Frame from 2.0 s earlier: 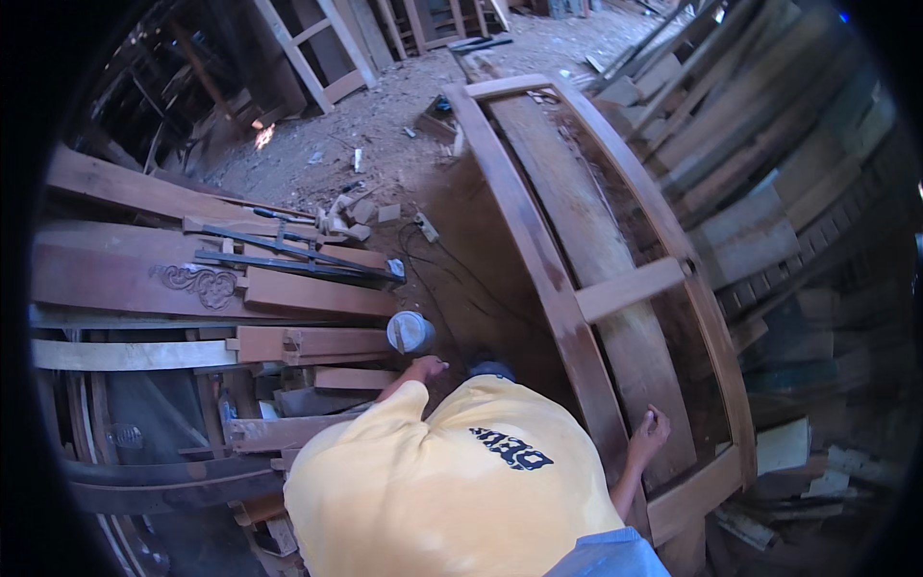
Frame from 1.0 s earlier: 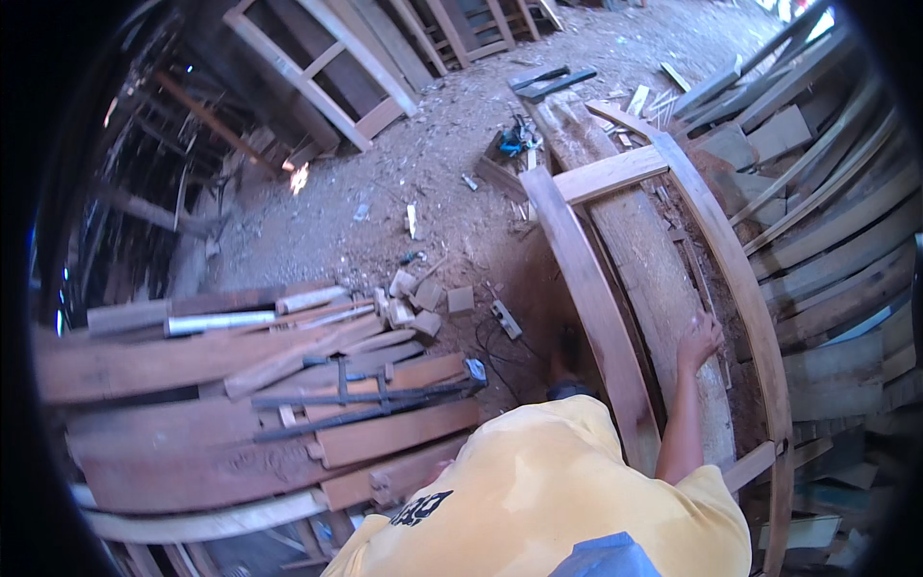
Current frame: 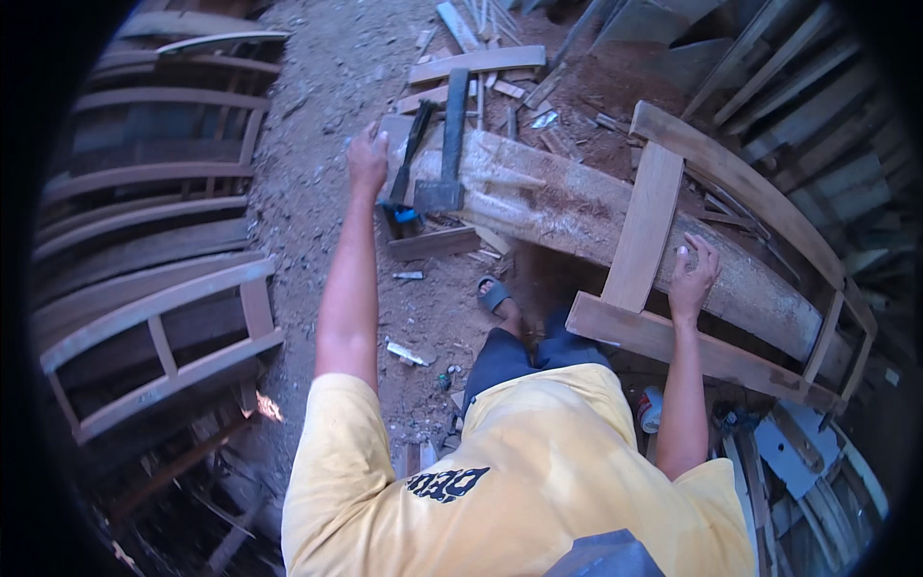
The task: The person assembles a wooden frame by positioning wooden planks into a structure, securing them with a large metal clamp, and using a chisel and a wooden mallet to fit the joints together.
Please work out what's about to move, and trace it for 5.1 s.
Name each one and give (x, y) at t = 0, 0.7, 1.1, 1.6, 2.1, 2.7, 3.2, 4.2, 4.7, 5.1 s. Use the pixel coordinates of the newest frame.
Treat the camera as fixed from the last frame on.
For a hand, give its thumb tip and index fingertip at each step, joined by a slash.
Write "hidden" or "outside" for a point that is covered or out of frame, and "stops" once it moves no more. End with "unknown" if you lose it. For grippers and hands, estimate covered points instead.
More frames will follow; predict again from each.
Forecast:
wooden door frame: (764, 353) (764, 353) (764, 353) (764, 353) (764, 353) (764, 353) (704, 344) (716, 349) (729, 365) (743, 373)
loose wooden plank: (479, 62) (479, 62) (464, 81) (472, 48) (554, 271) (585, 342) (622, 490) (600, 403) (683, 286) (696, 281)
left hand: (385, 135)/(375, 124) (390, 133)/(382, 133) (398, 135)/(384, 132) (398, 124)/(386, 127) (406, 142)/(394, 123) (536, 214)/(540, 220) (629, 216)/(604, 200) (677, 240)/(650, 212) (660, 247)/(630, 204) (642, 226)/(602, 184)
right hand: (686, 252)/(690, 237) (529, 90)/(533, 93) (532, 68)/(540, 80) (482, 44)/(500, 38) (530, 363)/(546, 357) (558, 415)/(562, 406) (521, 544)/(527, 538) (514, 455)/(522, 440) (615, 351)/(615, 346) (657, 353)/(653, 327)

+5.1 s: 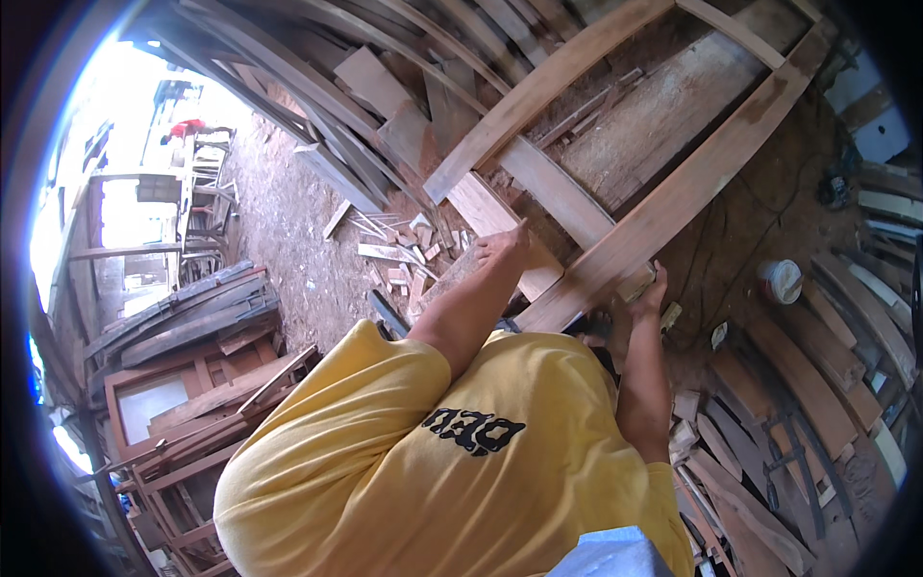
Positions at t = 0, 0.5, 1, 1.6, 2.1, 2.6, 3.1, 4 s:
wooden door frame: (692, 173) (662, 215) (675, 151) (695, 138) (663, 131) (659, 217) stops
left hand: (523, 228)/(475, 247) (532, 217)/(499, 225) (436, 143)/(415, 150) (450, 141)/(447, 157) (465, 206)/(449, 180) (507, 356)/(478, 339) (518, 441)/(518, 444) unknown
right hand: (660, 260)/(636, 251) (662, 269)/(642, 264) (627, 306)/(601, 298) (609, 303)/(590, 304) (612, 324)/(612, 322) (699, 367)/(695, 368) (674, 318)/(675, 312) (651, 457)/(651, 462)

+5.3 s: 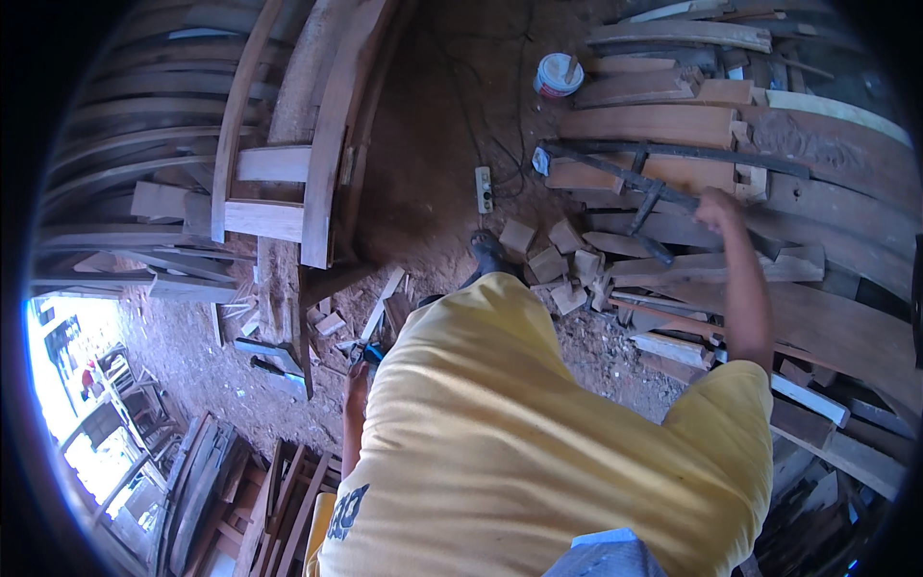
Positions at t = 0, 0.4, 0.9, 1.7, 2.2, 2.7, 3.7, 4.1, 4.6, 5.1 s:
large metal bar clamp: (671, 150) (671, 150) (671, 150) (684, 155) (661, 185) (611, 206) (482, 125) (403, 92) (304, 111) (331, 117)
metal bar clamp: (663, 190) (661, 183) (672, 105) (687, 98) stops
right hand: (703, 220)/(706, 219) (667, 188)/(673, 184) (709, 88)/(709, 87) (765, 166)/(768, 164) (699, 206)/(702, 203) (654, 275)/(659, 267) (586, 266)/(595, 265) (569, 245)/(580, 243) (403, 123)/(427, 129) (394, 115)/(413, 131)

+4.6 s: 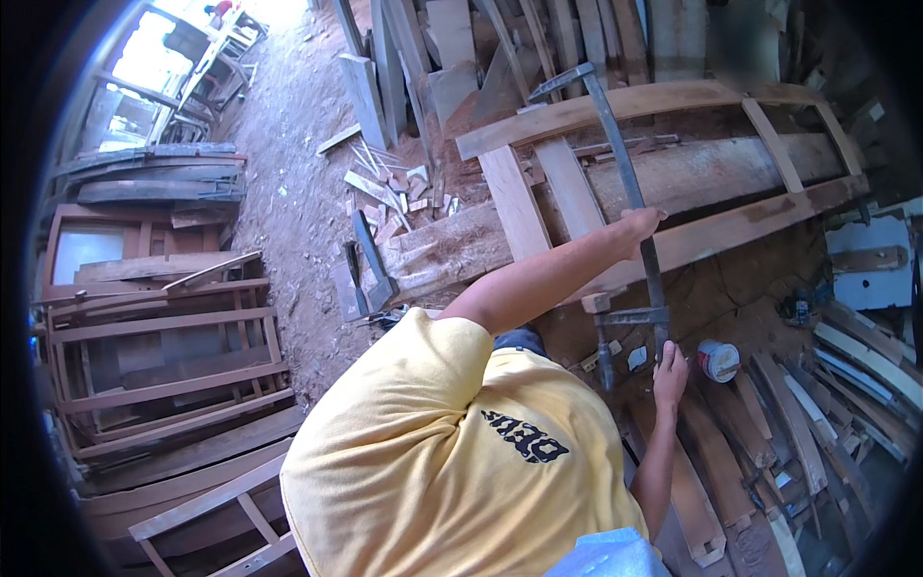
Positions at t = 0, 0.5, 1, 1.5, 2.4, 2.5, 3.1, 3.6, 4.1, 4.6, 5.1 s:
large metal bar clamp: (637, 209) (626, 217) (627, 242) (623, 255) (628, 254) (628, 255) (629, 247) (629, 255) (623, 251) (621, 254) (623, 260)
left hand: (657, 213)/(644, 221) (575, 142)/(565, 125) (549, 103)/(541, 103) (556, 103)/(536, 105) stops
right hand: (669, 342)/(665, 352) (662, 308)/(654, 331) (661, 309)/(667, 322) (591, 312)/(600, 331) (652, 283)/(652, 300) (652, 283)/(652, 298) (646, 288)/(647, 304) (642, 295)/(643, 306) (642, 295)/(638, 309) (639, 301)/(644, 303) (644, 325)/(656, 293)

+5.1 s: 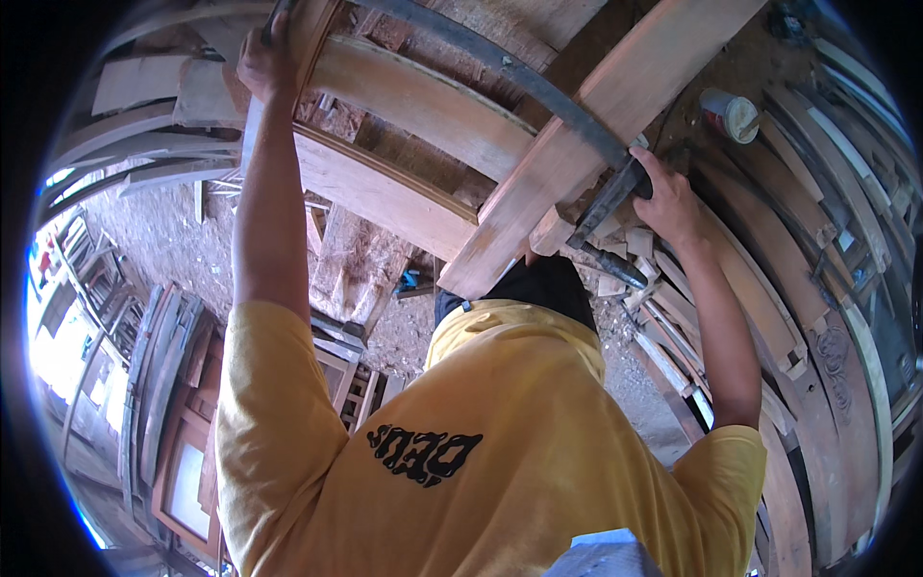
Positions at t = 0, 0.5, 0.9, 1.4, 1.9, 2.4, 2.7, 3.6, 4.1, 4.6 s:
large metal bar clamp: (551, 95) (554, 97) (578, 118) (583, 135) (575, 134) (570, 123) (572, 130) (569, 136) (514, 97) (535, 107)
left hand: (286, 15)/(268, 34) (284, 14)/(261, 22) (600, 150)/(609, 114) (639, 183)/(616, 167) (622, 193)/(613, 186) (610, 238)/(584, 212) (607, 237)/(581, 212) (614, 252)/(592, 205) (611, 243)/(583, 213) (616, 221)/(597, 207)
right hand: (637, 192)/(631, 145) (650, 211)/(675, 182) (652, 216)/(670, 202) (655, 231)/(674, 217) (654, 237)/(675, 221) (660, 231)/(678, 212) (662, 225)/(672, 219) (668, 221)/(667, 223) (652, 200)/(656, 203) (653, 189)/(654, 187)

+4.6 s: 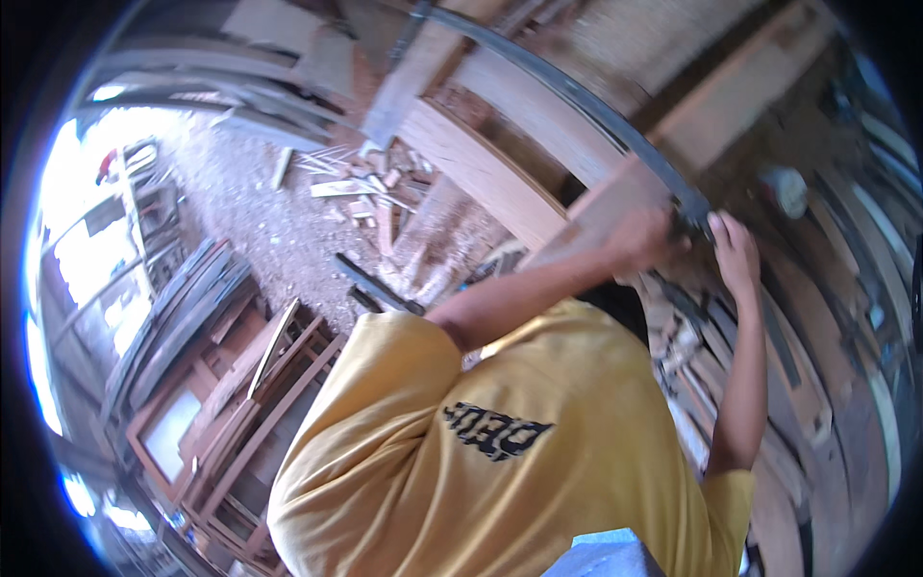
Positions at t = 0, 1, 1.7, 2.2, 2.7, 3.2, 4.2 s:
left hand: (682, 241)/(666, 231) (396, 41)/(379, 31) (406, 34)/(396, 30) (402, 33)/(385, 35) (408, 29)/(392, 36) (409, 30)/(394, 34) (413, 26)/(404, 32)
right hand: (714, 216)/(714, 219) (714, 257)/(719, 255) (682, 192)/(691, 187) (661, 225)/(687, 185) (670, 213)/(693, 197) (684, 224)/(709, 211) (685, 308)/(678, 308)

